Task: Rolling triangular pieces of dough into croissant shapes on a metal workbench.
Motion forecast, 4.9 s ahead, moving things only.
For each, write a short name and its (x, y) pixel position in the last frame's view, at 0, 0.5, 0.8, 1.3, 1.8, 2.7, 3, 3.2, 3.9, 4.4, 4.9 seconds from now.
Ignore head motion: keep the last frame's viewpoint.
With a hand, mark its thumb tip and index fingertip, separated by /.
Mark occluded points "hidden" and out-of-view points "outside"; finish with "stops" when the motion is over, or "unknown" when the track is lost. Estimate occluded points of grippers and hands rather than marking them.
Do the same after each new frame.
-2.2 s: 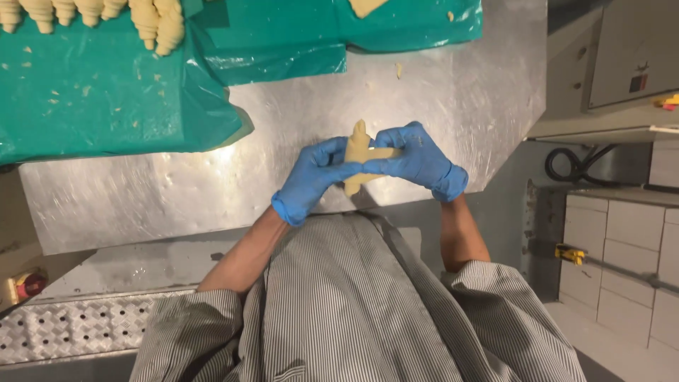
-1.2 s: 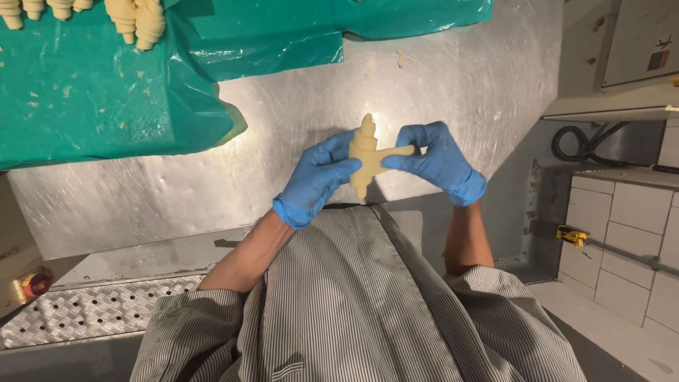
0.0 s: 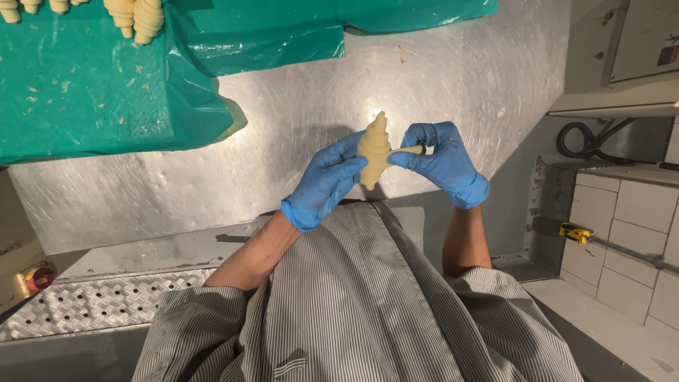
rolled croissant dough: (373, 151) (372, 151) (370, 151) (369, 145) (348, 146) (135, 21) outside outside (97, 1) stops
left hand: (362, 163)/(371, 138) (366, 162)/(377, 139) (368, 162)/(379, 136) (364, 164)/(371, 132) (339, 159)/(346, 126) (149, 34)/(136, 16) (131, 6)/outside (125, 11)/outside (340, 157)/(333, 123) (396, 85)/(403, 56) (356, 44)/(361, 32)
right hand: (390, 161)/(403, 157) (393, 158)/(405, 153) (392, 155)/(403, 147) (384, 151)/(394, 146) (367, 135)/(374, 136) (322, 101)/(354, 78) (389, 115)/(415, 102) (395, 80)/(402, 75) outside outside outside

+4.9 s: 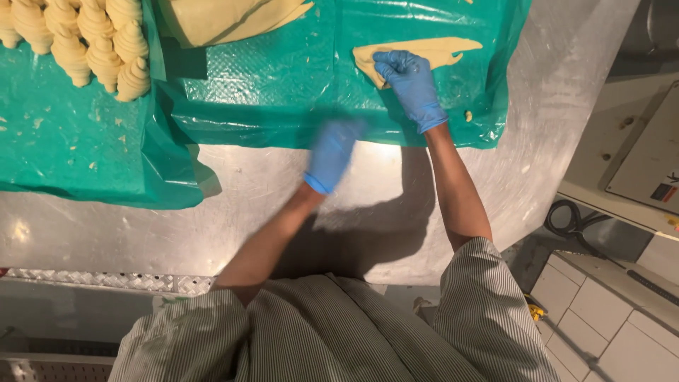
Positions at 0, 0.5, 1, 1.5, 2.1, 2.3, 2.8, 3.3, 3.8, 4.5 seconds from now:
triangular piece of croissant dough: (412, 53) (404, 51) (404, 53) (396, 56) (460, 30) (536, 23) (355, 196) (300, 292) (291, 256) (296, 243)
left hand: (354, 136)/(362, 126) (309, 85)/(309, 70) (371, 79)/(365, 87) (365, 76)/(362, 88) (364, 79)/(360, 88) (371, 83)/(357, 92) (358, 194)/(371, 177) (301, 295)/(317, 281) (289, 287)/(286, 282) (303, 277)/(311, 258)
right hand: (378, 67)/(377, 56) (371, 72)/(374, 70) (373, 70)/(375, 70) (401, 53)/(397, 56) (499, 4)/(494, 6) outside/(548, 1) (391, 222)/(393, 217) (311, 253)/(299, 247) (292, 222)/(286, 217) (300, 195)/(290, 193)

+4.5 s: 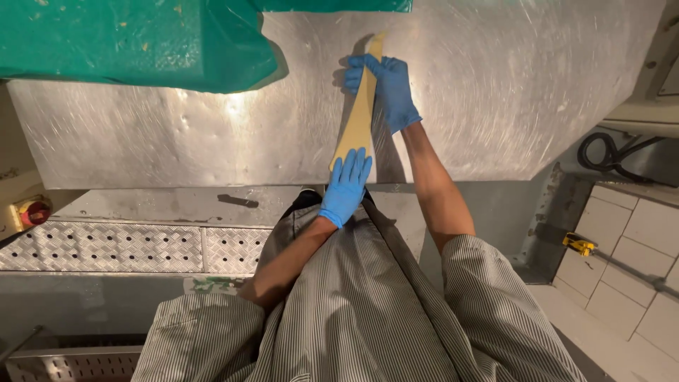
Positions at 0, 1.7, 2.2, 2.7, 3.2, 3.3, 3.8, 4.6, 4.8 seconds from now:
left hand: (356, 183)/(366, 155) (357, 188)/(356, 158) (346, 197)/(349, 162) (348, 191)/(354, 150) (351, 192)/(353, 155) (352, 192)/(353, 152) (356, 186)/(356, 144) (354, 157)/(357, 137) (350, 153)/(356, 139)
right hand: (366, 57)/(353, 61) (378, 46)/(387, 10) (356, 193)/(363, 161) (351, 186)/(362, 151) (350, 187)/(360, 152) (350, 187)/(359, 152) (352, 177)/(361, 144) (362, 157)/(364, 145) (364, 157)/(366, 143)

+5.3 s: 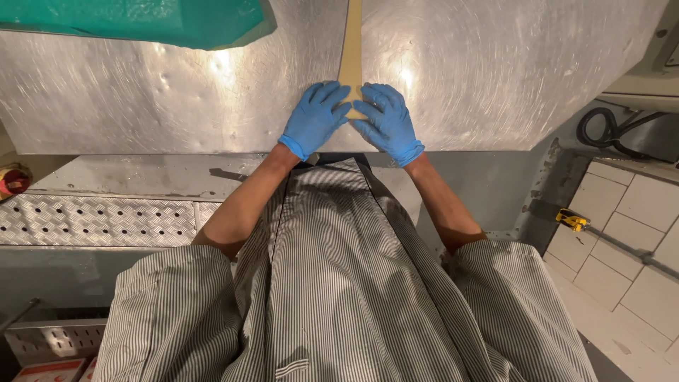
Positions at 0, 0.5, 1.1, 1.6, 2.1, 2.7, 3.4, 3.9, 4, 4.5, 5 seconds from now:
triangular piece of croissant dough: (352, 93) (352, 90) (346, 73) (341, 73) (350, 83) (389, 95) (448, 92) (450, 92) (457, 91) stops
left hand: (343, 120)/(346, 105) (346, 114)/(346, 95) (341, 99)/(356, 71) (332, 83)/(336, 53) (344, 106)/(357, 71) (376, 105)/(392, 65) (420, 98)/(443, 67) (432, 104)/(449, 69) (430, 100)/(452, 68) (438, 102)/(457, 71) (443, 103)/(460, 65)
right hand: (354, 123)/(357, 106) (351, 116)/(354, 94) (344, 108)/(350, 83) (356, 95)/(359, 69) (366, 104)/(380, 94) (413, 104)/(430, 101) (460, 104)/(478, 98) (460, 109)/(479, 97) (464, 108)/(482, 93) (466, 105)/(482, 90) (471, 99)/(483, 88)

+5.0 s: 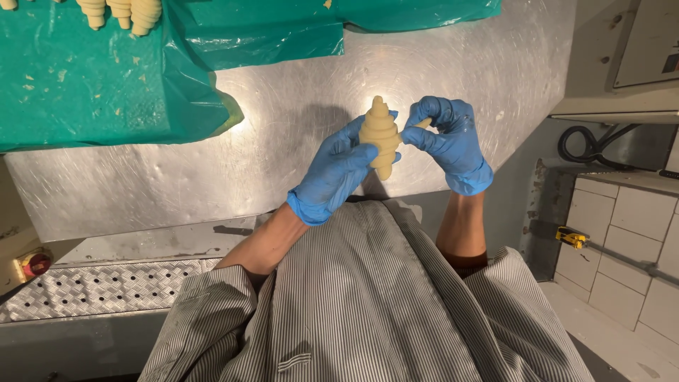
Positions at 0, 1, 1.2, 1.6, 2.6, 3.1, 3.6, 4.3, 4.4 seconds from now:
triangular piece of croissant dough: (380, 136) (337, 130) (291, 121) (105, 35) (67, 6) stops
triangular piece of croissant dough: outside outside outside outside outside outside (332, 136) (313, 147) (312, 145)
left hand: (373, 147)/(385, 115) (325, 142)/(336, 115) (279, 132)/(288, 104) (128, 47)/(111, 31) (168, 83)/(158, 75) (318, 123)/(313, 104) (315, 157)/(323, 152) (316, 209)/(313, 194) (343, 206)/(333, 171)
right hand: (401, 139)/(410, 129) (353, 115)/(361, 113) (302, 98)/(311, 91) (300, 77)/(334, 38) outside outside (347, 180)/(344, 169) (310, 134)/(302, 131) (309, 132)/(301, 130)

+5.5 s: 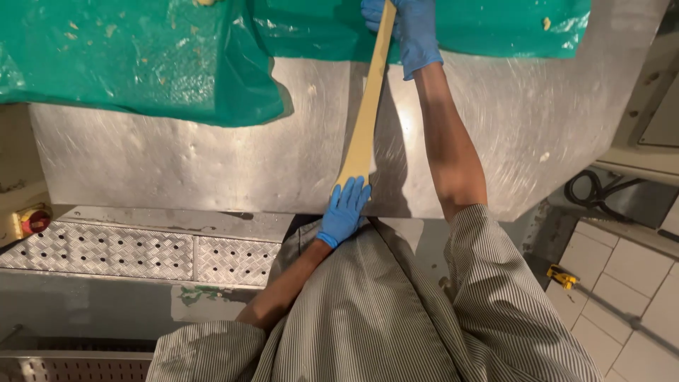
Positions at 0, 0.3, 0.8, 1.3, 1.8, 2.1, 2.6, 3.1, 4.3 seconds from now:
triangular piece of croissant dough: (364, 127) (364, 117) (360, 119) (365, 145) (363, 141) (363, 139) (363, 138) (361, 139) (360, 149)
left hand: (363, 215)/(366, 184) (357, 206)/(366, 184) (355, 203)/(366, 183) (348, 224)/(348, 187) (350, 215)/(354, 175) (353, 212)/(356, 170) (357, 211)/(355, 167) (361, 209)/(358, 166) (350, 173)/(357, 158)

